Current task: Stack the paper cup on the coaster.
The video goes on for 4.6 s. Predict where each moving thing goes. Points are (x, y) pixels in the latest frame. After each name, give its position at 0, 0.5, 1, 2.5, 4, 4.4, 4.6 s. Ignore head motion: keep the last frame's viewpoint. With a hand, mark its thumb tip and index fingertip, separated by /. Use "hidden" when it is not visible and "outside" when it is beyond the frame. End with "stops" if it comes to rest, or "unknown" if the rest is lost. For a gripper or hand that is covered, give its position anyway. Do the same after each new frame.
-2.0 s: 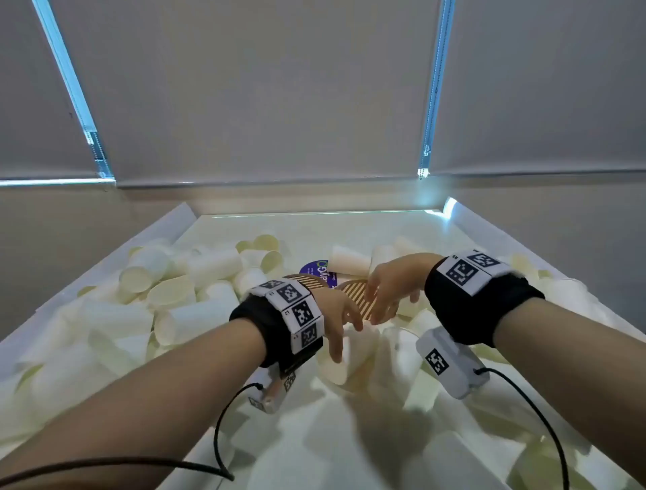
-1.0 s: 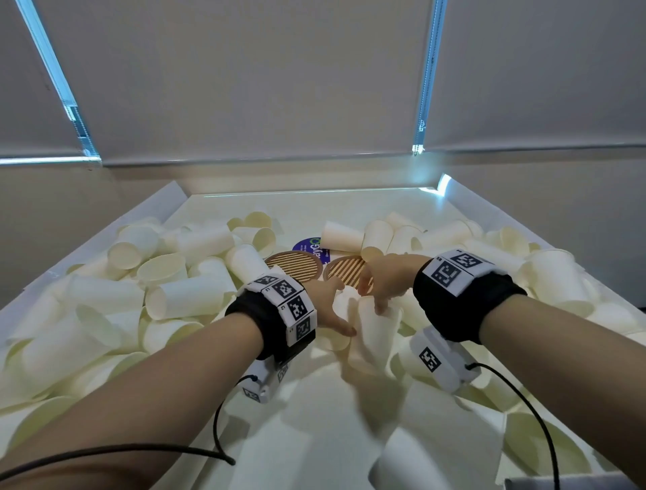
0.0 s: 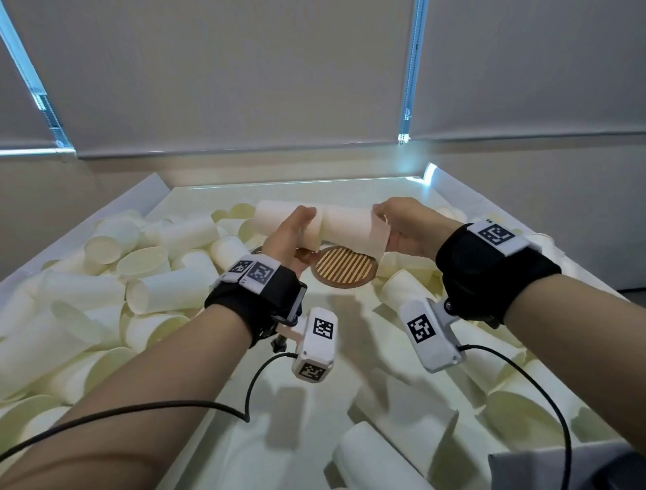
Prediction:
white paper cup: (286, 222) (314, 237) (332, 240) (340, 248) stops
white paper cup: (353, 228) (337, 250) hidden hidden hidden hidden hidden
white paper cup: (376, 463) (376, 463) (376, 463) (376, 463) (325, 316) (342, 335) (328, 312)
white paper cup: (406, 416) (406, 416) (406, 416) (406, 416) (367, 260) (349, 288) (341, 281)
left hand: (320, 215)/(312, 225) (346, 239)/(333, 240) (351, 259)/(318, 239) (391, 413)/(372, 408) (345, 326)/(330, 287) (351, 357)/(342, 319) (349, 327)/(330, 291)
right hand: (374, 212)/(366, 215) (357, 245)/(348, 252) (357, 315)/(364, 306) (397, 400)/(403, 386) (374, 227)/(374, 237) (343, 257)/(344, 251) (341, 254)/(344, 242)

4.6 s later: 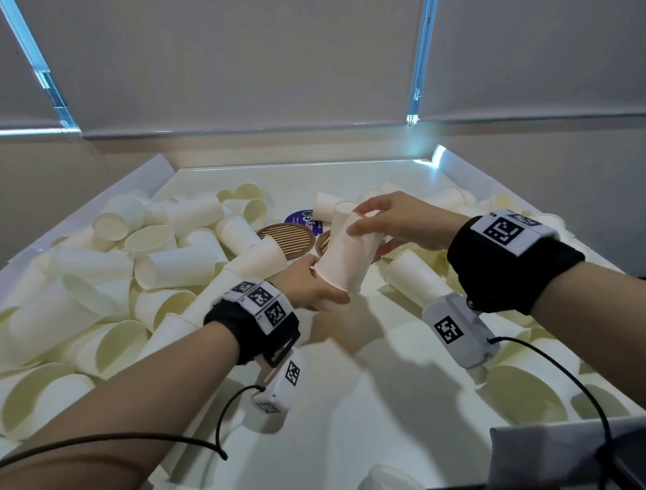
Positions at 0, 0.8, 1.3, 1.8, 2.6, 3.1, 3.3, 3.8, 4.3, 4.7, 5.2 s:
white paper cup: (346, 258) (324, 265) (316, 266) (313, 260) (338, 257) hidden hidden hidden hidden hidden hidden
white paper cup: (392, 480) (392, 480) (377, 449) (360, 414) (368, 198) (343, 153) (354, 187) (355, 194) stops
white paper cup: hidden hidden hidden hidden hidden hidden hidden hidden (337, 223) (322, 222) (331, 201)
white paper cup: hidden hidden hidden hidden (417, 283) (417, 283) (417, 283) (417, 283) (417, 283) (382, 224) (351, 201)
left hand: (353, 304)/(335, 269) (339, 281)/(325, 272) (332, 281)/(319, 273) (330, 272)/(319, 265) (358, 263)/(343, 212) (367, 184)/(333, 165) (370, 220)/(342, 199) (352, 198)/(334, 197) (334, 202)/(325, 214) (308, 204)/(303, 217) (317, 170)/(312, 188)
right hand: (348, 231)/(350, 219) (385, 452)/(342, 409) unknown

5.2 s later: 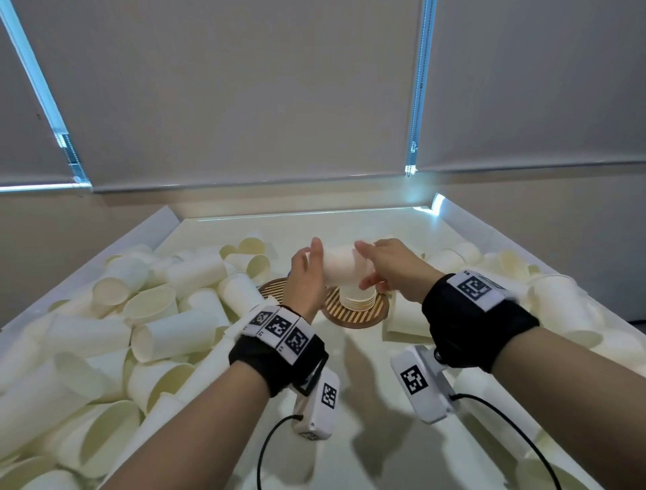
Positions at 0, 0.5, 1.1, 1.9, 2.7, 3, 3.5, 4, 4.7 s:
white paper cup: (335, 265) (339, 280) (357, 270) hidden hidden hidden hidden hidden hidden
white paper cup: hidden (282, 313) (300, 265) (286, 268) (292, 272) stops
white paper cup: hidden hidden (413, 389) (413, 389) (390, 311) (374, 285) (349, 298) (344, 294) (280, 280)
white paper cup: (408, 317) (408, 317) (408, 317) (408, 317) (408, 317) (408, 317) (385, 298) (363, 280) (282, 277)
left hand: (321, 236)/(316, 250) (277, 328)/(257, 303) (312, 278)/(305, 257) (295, 252)/(270, 236) (390, 279)/(382, 255) (388, 308)/(380, 286) (357, 326)/(349, 299) (359, 317)/(347, 287) (313, 288)/(289, 267)
right hand: (358, 243)/(358, 259) (371, 275)/(367, 266) (390, 272)/(380, 265) (358, 312)/(359, 302) (401, 273)/(386, 272) (413, 270)/(399, 268) (410, 305)/(403, 309) (382, 262)/(370, 270) outside/(295, 443)

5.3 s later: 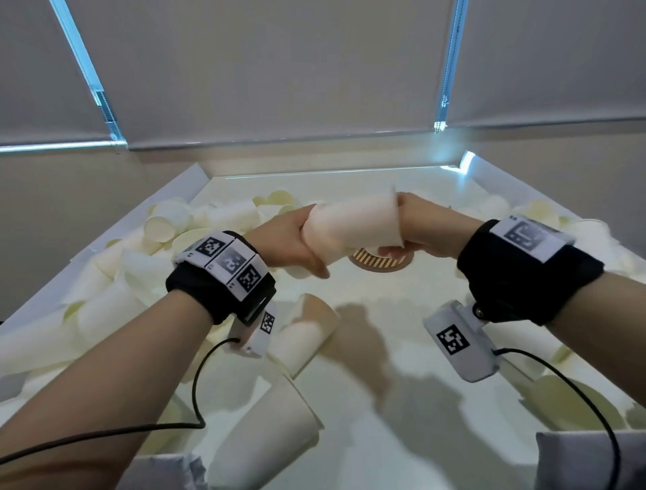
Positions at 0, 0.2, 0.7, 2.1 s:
white paper cup: (321, 236) (332, 243) (296, 241) (311, 171)
white paper cup: (363, 222) (352, 232) (312, 213) hidden
left hand: (324, 274)/(338, 223) (348, 278)/(351, 229) (323, 260)/(311, 226) (323, 159)/(300, 140)
right hand: (372, 229)/(363, 223) (353, 231)/(348, 246) (303, 413)/(318, 394) (376, 282)/(388, 272)

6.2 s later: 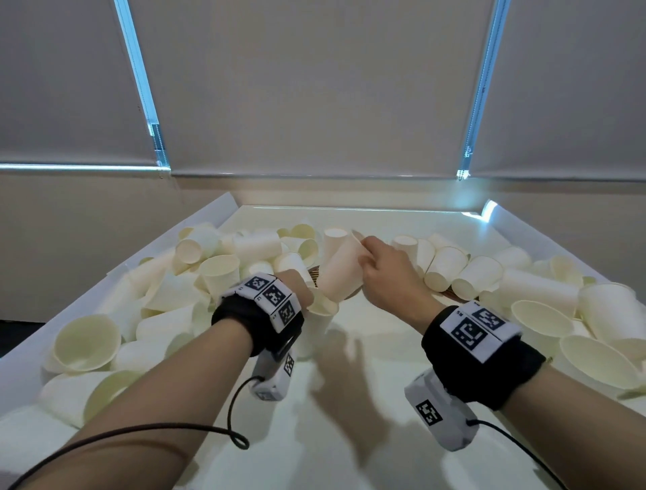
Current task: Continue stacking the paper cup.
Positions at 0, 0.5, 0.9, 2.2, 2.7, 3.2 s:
white paper cup: (343, 268) (324, 276) (346, 284) hidden hidden hidden
white paper cup: (315, 321) (320, 322) (339, 308) (339, 244) stops
white paper cup: hidden (260, 278) (260, 278) (260, 278) (260, 278) (325, 298)
left hand: (301, 294)/(299, 301) (311, 296)/(312, 307) (323, 328)/(327, 301) (315, 282)/(309, 265) (310, 288)/(295, 263) (320, 263)/(303, 268)
right hand: (365, 251)/(355, 245) (342, 265)/(334, 246) (323, 306)/(330, 295) (342, 280)/(338, 285) (351, 285)/(340, 284) (328, 269)/(324, 281)

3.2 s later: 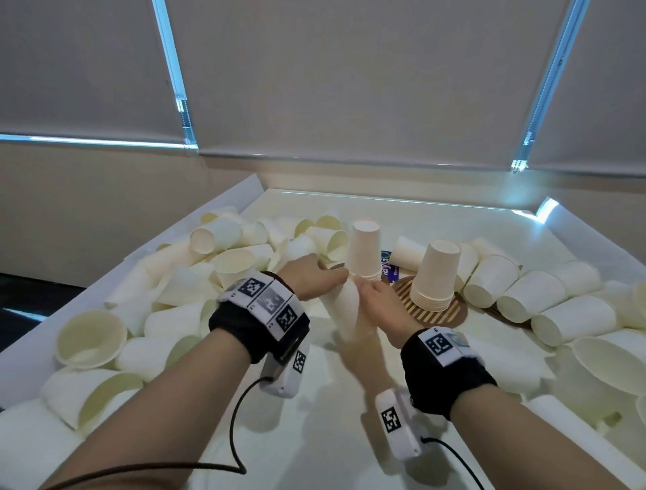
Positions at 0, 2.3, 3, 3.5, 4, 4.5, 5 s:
white paper cup: (345, 308) (351, 188) (358, 251) stops
white paper cup: hidden hidden hidden hidden hidden (390, 261) (398, 285)
white paper cup: hidden (476, 388) (476, 388) (476, 388) (440, 348) (406, 342) (410, 349)
left hand: (342, 270)/(323, 272) (379, 190)/(341, 179) unknown
right hand: (351, 276)/(345, 288) (391, 214)/(380, 220) (378, 339)/(390, 326) unknown

